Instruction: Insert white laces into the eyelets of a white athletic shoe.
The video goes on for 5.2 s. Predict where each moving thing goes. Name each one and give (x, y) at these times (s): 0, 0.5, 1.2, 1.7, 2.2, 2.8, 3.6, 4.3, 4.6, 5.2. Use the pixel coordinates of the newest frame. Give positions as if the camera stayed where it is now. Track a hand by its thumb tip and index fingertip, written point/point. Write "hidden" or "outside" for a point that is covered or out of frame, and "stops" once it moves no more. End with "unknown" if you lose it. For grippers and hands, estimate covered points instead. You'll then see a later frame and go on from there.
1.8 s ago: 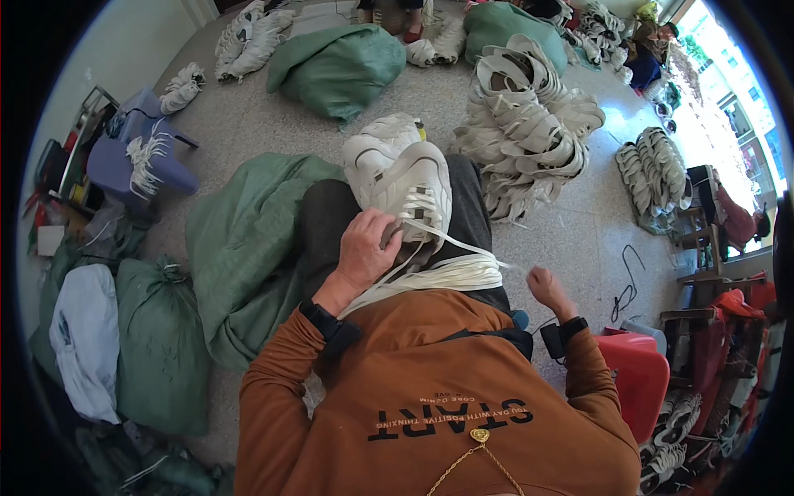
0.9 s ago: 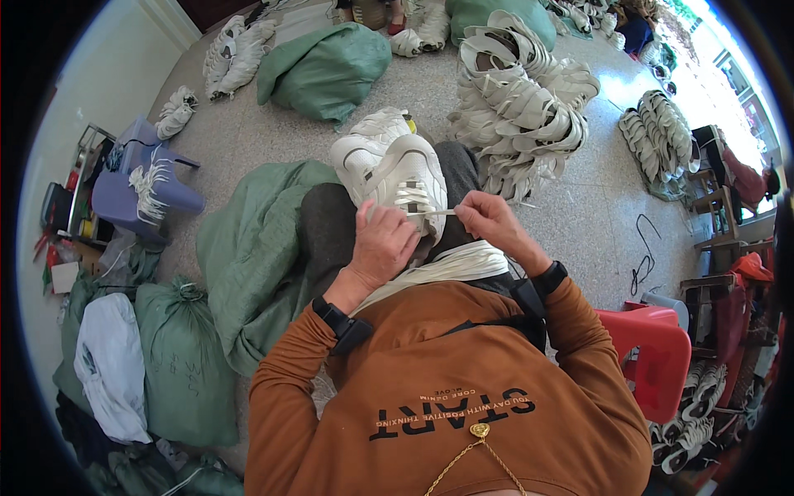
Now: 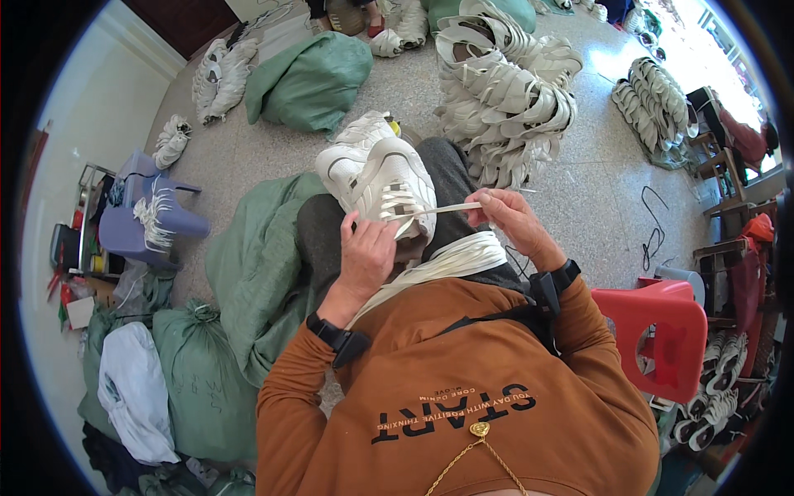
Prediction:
white shoelace: (409, 213) (401, 220) (394, 223) (396, 230) (399, 230) (406, 221) stops
left hand: (391, 236)/(396, 224) (345, 254)/(342, 242) (366, 234)/(366, 209) (372, 242)/(371, 215) (373, 243)/(372, 214) (397, 243)/(399, 231) (402, 254)/(403, 240) (421, 242)/(425, 236) (420, 240)/(423, 235) (421, 235)/(426, 229)
right hand: (484, 193)/(472, 214) (567, 198)/(564, 226) (431, 232)/(436, 219) (433, 237)/(440, 232) (433, 251)/(436, 253) (467, 217)/(466, 233) (595, 197)/(586, 200) (456, 234)/(455, 238) (447, 230)/(447, 230) (445, 228)/(446, 225)

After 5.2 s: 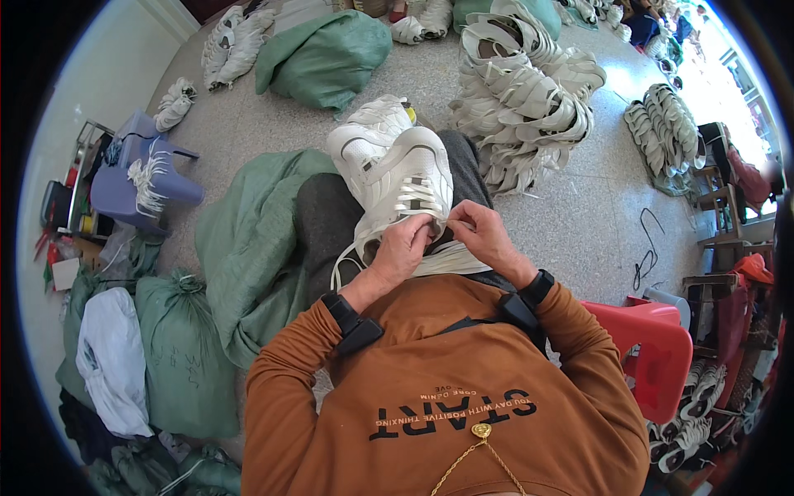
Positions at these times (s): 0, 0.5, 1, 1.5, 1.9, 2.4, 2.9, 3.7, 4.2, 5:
white shoelace: (418, 210) (419, 211) (412, 212) (419, 213) (411, 214) (403, 214) (400, 217) (417, 220) (415, 215) (406, 213)
left hand: (427, 227)/(433, 221) (414, 232)/(415, 231) (404, 259)/(403, 256) (429, 233)/(431, 233) (415, 239)/(418, 241) (377, 251)/(376, 239) (403, 252)/(405, 235) (411, 252)/(411, 250) (399, 280)/(394, 276) (392, 240)/(396, 226)
right hand: (453, 223)/(453, 220) (436, 230)/(445, 213) (446, 220)/(445, 214) (454, 220)/(455, 222) (431, 233)/(442, 223) (426, 226)/(434, 218) (440, 202)/(440, 196) (453, 238)/(454, 240) (437, 230)/(446, 219) (423, 208)/(418, 203)

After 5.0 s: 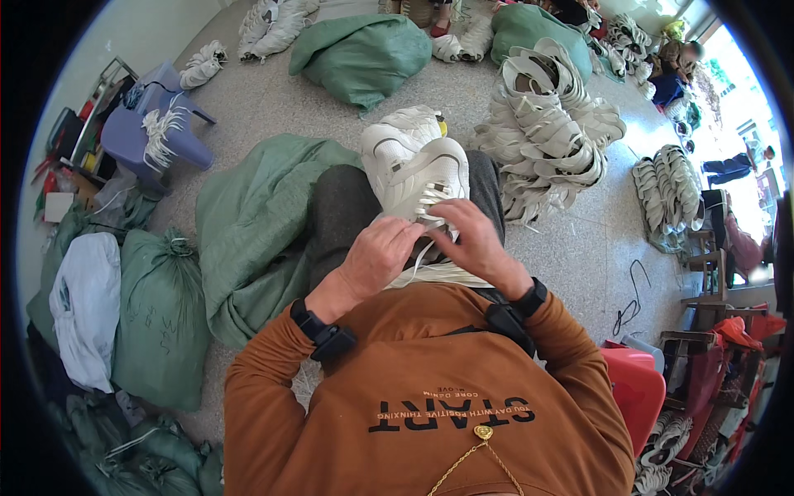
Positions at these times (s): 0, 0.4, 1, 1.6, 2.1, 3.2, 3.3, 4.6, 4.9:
left hand: (411, 240)/(419, 227) (373, 231)/(378, 226) (387, 221)/(384, 222) (409, 216)/(407, 212) (412, 231)/(411, 218) (407, 220)/(401, 215) (406, 217)/(401, 213) (387, 228)/(390, 213) (398, 223)/(397, 212)
right hand: (446, 216)/(444, 210) (484, 213)/(479, 214) (497, 194)/(489, 187) (492, 183)/(480, 171) (420, 181)/(408, 165) (498, 254)/(500, 255) (496, 250)/(497, 249) (455, 221)/(450, 205) (451, 226)/(439, 219)

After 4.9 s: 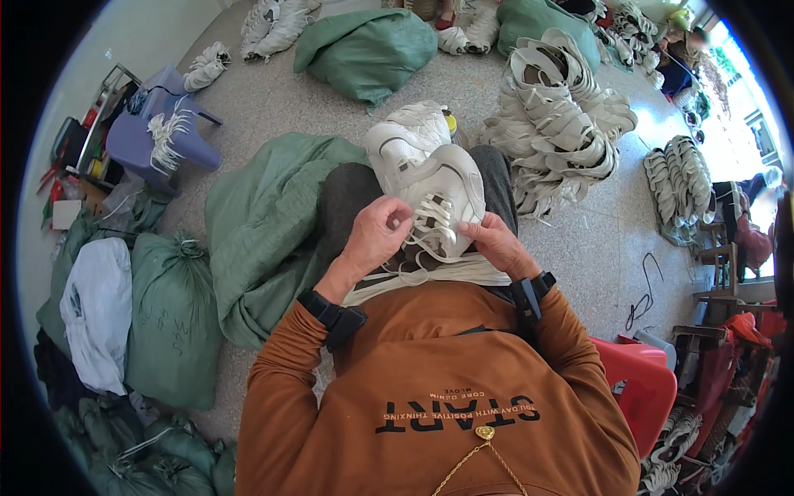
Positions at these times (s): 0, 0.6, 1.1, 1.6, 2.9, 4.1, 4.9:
white laced shoe upper: (443, 202) (441, 202) (442, 202) (443, 202) (419, 191) (437, 206) (438, 216)
white shoelace: (432, 224) (430, 223) (431, 221) (430, 224) (412, 225) (440, 241) (443, 240)
left hand: (408, 221)/(407, 211) (407, 219)/(404, 213) (414, 219)/(414, 208) (403, 214)/(400, 210) (383, 243)/(396, 246) (423, 250)/(440, 245) (430, 247)/(443, 245)
right hand: (462, 224)/(449, 217) (465, 223)/(452, 214) (466, 223)/(454, 213) (468, 223)/(454, 216) (446, 211)/(434, 201) (473, 267)/(479, 263) (472, 257)/(476, 261)

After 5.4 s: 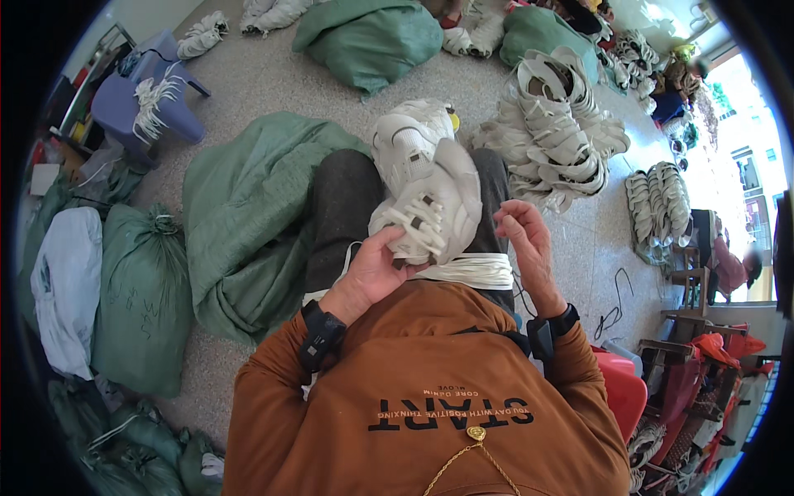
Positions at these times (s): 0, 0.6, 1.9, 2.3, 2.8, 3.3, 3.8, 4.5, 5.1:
white laced shoe upper: (432, 213) (438, 206) (377, 251) (355, 257) (341, 151) (353, 155) (360, 195) (360, 196) (376, 199)
stack of white shoe uppers: (412, 136) (416, 139) (405, 158) (414, 163) (464, 137) (450, 145) (448, 140) (452, 147) (446, 145)
white shoelace: (418, 226) (423, 229) (418, 236) (420, 259) (373, 220) (380, 224) (385, 248) hidden hidden
left hand: (400, 228)/(417, 217) (409, 243)/(416, 224) (431, 283)/(424, 263) (392, 302)/(378, 284) (306, 191)/(298, 174) (366, 197)/(377, 165) (404, 216)/(394, 200) (407, 203)/(407, 194) (401, 186)/(408, 166)
right hand: (506, 219)/(502, 205) (427, 159)/(428, 134) (395, 148)/(409, 127) (401, 153)/(408, 140) (507, 134)/(503, 126) (490, 159)/(489, 158) (471, 134)/(490, 114) (495, 138)/(501, 134) (504, 153)/(513, 138)

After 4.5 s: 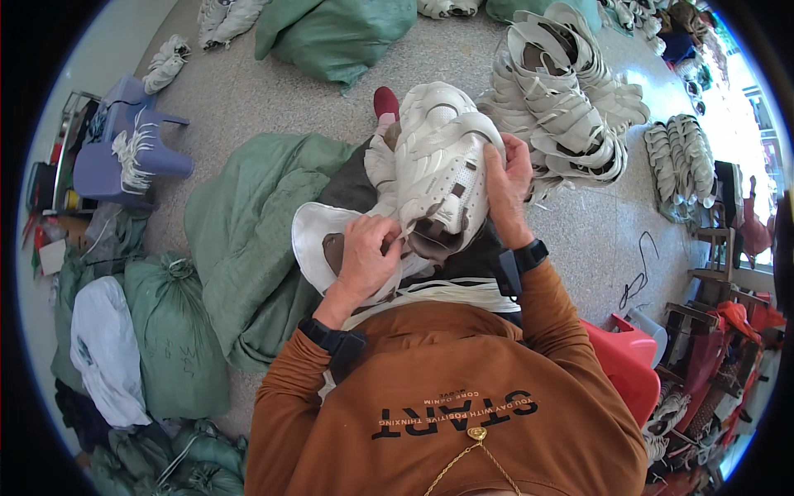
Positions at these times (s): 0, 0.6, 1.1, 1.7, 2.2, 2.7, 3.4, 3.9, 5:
white laced shoe upper: (345, 248) (355, 265) (348, 262) stops
white shoelace: hidden hidden hidden hidden hidden hidden (421, 276) (465, 293) (509, 240)
left hand: (397, 241)/(395, 234) (385, 236)/(386, 216) (414, 258)/(419, 251) (407, 296)/(416, 278) (384, 275)/(398, 249) (390, 284)/(405, 260) (412, 274)/(418, 258) (433, 267)/(441, 250) (410, 245)/(404, 235)
right hand: (489, 145)/(497, 137) (501, 165)/(512, 142) (481, 244)/(477, 228) (472, 246)/(466, 239) (453, 293)/(457, 288) (429, 277)/(434, 274) (432, 272)/(435, 273) (494, 288)/(481, 290) (650, 227)/(645, 226)

